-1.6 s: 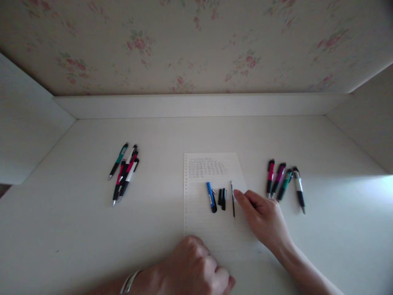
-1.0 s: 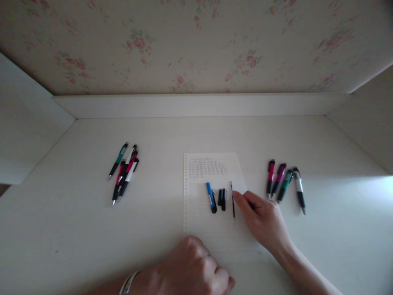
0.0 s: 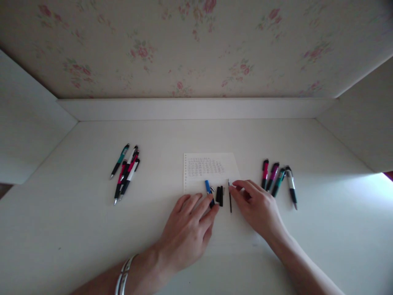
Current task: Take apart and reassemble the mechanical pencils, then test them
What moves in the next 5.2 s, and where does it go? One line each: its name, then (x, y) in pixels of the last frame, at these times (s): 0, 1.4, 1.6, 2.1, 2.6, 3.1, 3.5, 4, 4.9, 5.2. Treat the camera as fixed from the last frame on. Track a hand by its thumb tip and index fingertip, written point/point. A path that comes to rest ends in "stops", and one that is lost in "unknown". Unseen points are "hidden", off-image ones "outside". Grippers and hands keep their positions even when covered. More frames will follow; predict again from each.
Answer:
blue pen barrel: (209, 193) (215, 207) (214, 207) (213, 206) (215, 206) (216, 207) (216, 212) (218, 213) (217, 211) (215, 213)
thin ink refill: (230, 197) (226, 191) (227, 189) (227, 201) (233, 208) (241, 208) (251, 207) (253, 195) (233, 201) (227, 199)
left hand: (210, 221)/(221, 208) (211, 216)/(216, 211) (210, 216)/(216, 212) (210, 215)/(217, 212) (211, 216)/(217, 212) (213, 216)/(217, 212) (214, 220)/(217, 215) (216, 219)/(216, 219) (214, 218)/(214, 218) (215, 219)/(218, 210)
right hand: (232, 186)/(232, 188) (231, 191)/(230, 198) (230, 188)/(228, 192) (231, 186)/(230, 193) (240, 197)/(243, 206) (241, 197)/(242, 206) (252, 187)/(248, 177) (272, 181)/(270, 182) (232, 200)/(232, 199) (226, 207)/(225, 208)

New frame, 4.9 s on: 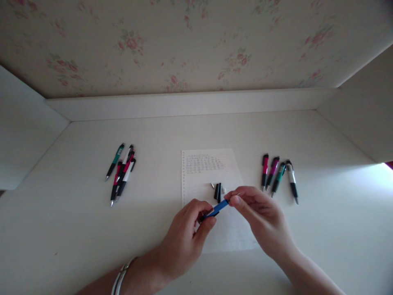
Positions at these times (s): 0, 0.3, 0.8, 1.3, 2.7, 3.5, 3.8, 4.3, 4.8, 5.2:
blue pen barrel: (216, 210) (214, 212) (212, 209) (213, 211) (208, 203) (219, 218) (219, 218) (217, 216) (217, 215) (216, 212)
thin ink refill: (232, 199) (226, 198) (218, 195) (218, 197) (212, 189) (234, 210) (241, 210) (242, 202) (243, 196) (257, 207)
small white plastic click piece: (225, 190) (225, 190) (225, 190) (225, 190) (225, 190) (225, 190) (225, 190) (225, 190) (229, 190) (229, 201)
left hand: (213, 217)/(214, 216) (214, 218)/(217, 209) (214, 218)/(216, 217) (213, 219)/(215, 221) (210, 213)/(213, 210) (218, 224)/(222, 224) (218, 226)/(223, 221) (216, 224)/(220, 221) (215, 223)/(221, 219) (215, 220)/(221, 213)
right hand: (231, 198)/(231, 197) (225, 205)/(223, 206) (231, 188)/(228, 186) (226, 191)/(221, 187) (233, 187)/(225, 185) (238, 207)/(231, 209) (250, 208)/(242, 208) (255, 176)/(251, 180) (232, 190)/(228, 193) (231, 201)/(227, 206)

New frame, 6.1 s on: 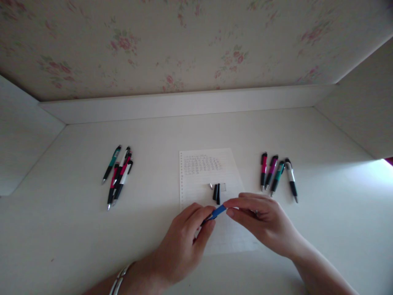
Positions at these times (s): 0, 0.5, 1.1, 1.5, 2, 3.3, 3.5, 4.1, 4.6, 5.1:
blue pen barrel: (216, 213) (215, 215) (218, 218) (219, 218) (220, 220) (211, 215) (213, 218) stops
thin ink refill: (256, 200) (257, 196) (244, 208) (244, 210) (241, 211) (223, 197) (226, 200) stops
small metal spring: (225, 187) (225, 187) (225, 187) (225, 187) (225, 187) (232, 184) (238, 185) (240, 186) (241, 186) (236, 192)
left hand: (213, 222)/(220, 213) (214, 223)/(219, 218) (215, 225)/(222, 218) (215, 225)/(221, 219) (216, 227)/(224, 220) (211, 222)/(214, 222) (212, 225)/(217, 225) stops
right hand: (227, 208)/(220, 210) (267, 179)/(235, 189) (244, 190)/(221, 201) (241, 193)/(217, 200) (227, 200)/(209, 202) (235, 186)/(234, 183) (246, 182)/(244, 178) (247, 181)/(244, 178) (249, 182)/(247, 178) (241, 188)/(241, 180)

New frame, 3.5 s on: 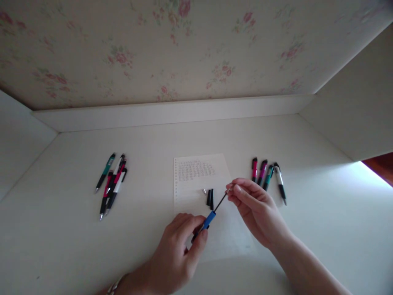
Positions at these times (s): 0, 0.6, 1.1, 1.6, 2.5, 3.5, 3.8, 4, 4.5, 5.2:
black plastic pen tube: (212, 199) (212, 199) (212, 199) (212, 199) (212, 199) (239, 185) (239, 187) (234, 190) (222, 203) (217, 212)
small metal spring: (228, 190) (230, 191) (231, 191) (227, 197) (221, 194) (225, 197) (226, 199) hidden hidden hidden
left hand: (205, 231)/(210, 231) (205, 231)/(210, 231) (205, 230)/(210, 230) (205, 231)/(210, 230) (205, 227)/(207, 228) (207, 230)/(210, 228) (206, 230)/(210, 229) (206, 230)/(210, 229) (206, 231)/(210, 230) (206, 227)/(207, 223)
right hand: (236, 187)/(234, 183) (236, 186)/(235, 183) (239, 186)/(237, 183) (231, 192)/(232, 185) (219, 203)/(212, 192) (245, 179)/(246, 176) (244, 182)/(243, 178) (238, 187)/(239, 178) (224, 202)/(220, 194) (215, 210)/(215, 210)

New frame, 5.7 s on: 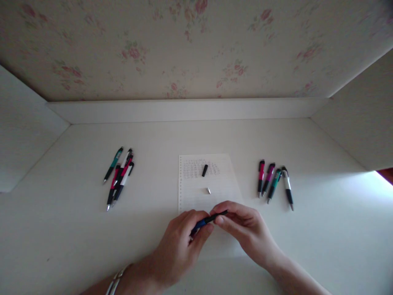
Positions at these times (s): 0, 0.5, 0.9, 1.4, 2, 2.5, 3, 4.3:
black plastic pen tube: (218, 216) (216, 217) (215, 218) (214, 222) (218, 220) (217, 223) (215, 220) (210, 222)
left hand: (211, 225)/(213, 220) (210, 226)/(210, 221) (210, 226)/(211, 222) (206, 223)/(212, 233) (209, 228)/(212, 234) (214, 232)/(213, 224) (208, 228)/(214, 232) (210, 227)/(209, 221)
right hand: (215, 218)/(212, 216) (213, 216)/(218, 222) (215, 212)/(222, 225) (215, 219)/(209, 215) (209, 224)/(213, 226) (211, 230)/(212, 226) (211, 236)/(206, 213) (230, 195)/(221, 208)

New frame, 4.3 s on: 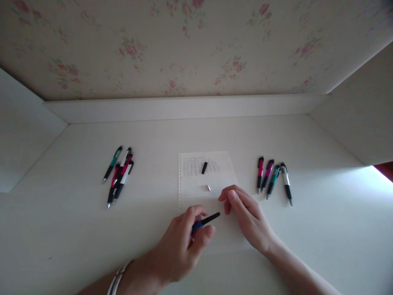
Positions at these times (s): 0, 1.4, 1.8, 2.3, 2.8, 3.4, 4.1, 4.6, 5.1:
black plastic pen tube: (211, 218) (206, 211) (208, 209) (212, 213) hidden hidden hidden hidden hidden
black rubber grip sleeve: (204, 168) (215, 161) (224, 190) (225, 201) (204, 209) (207, 210) stops
silver cone pen tip: (208, 188) (208, 188) (208, 188) (208, 188) (208, 188) (214, 191) (221, 197) (220, 200) (216, 204)
left hand: (210, 223)/(209, 217) (208, 216)/(207, 215) (205, 211)/(207, 226) (208, 220)/(211, 228) (203, 213)/(207, 202) (206, 215)/(210, 222) stops
right hand: (230, 191)/(221, 204) (214, 165)/(209, 162) (227, 194)/(224, 190) (228, 205)/(227, 197) (218, 207)/(212, 192) (213, 193)/(203, 192) (222, 200)/(223, 192) (221, 203)/(223, 196) (216, 206)/(216, 200)

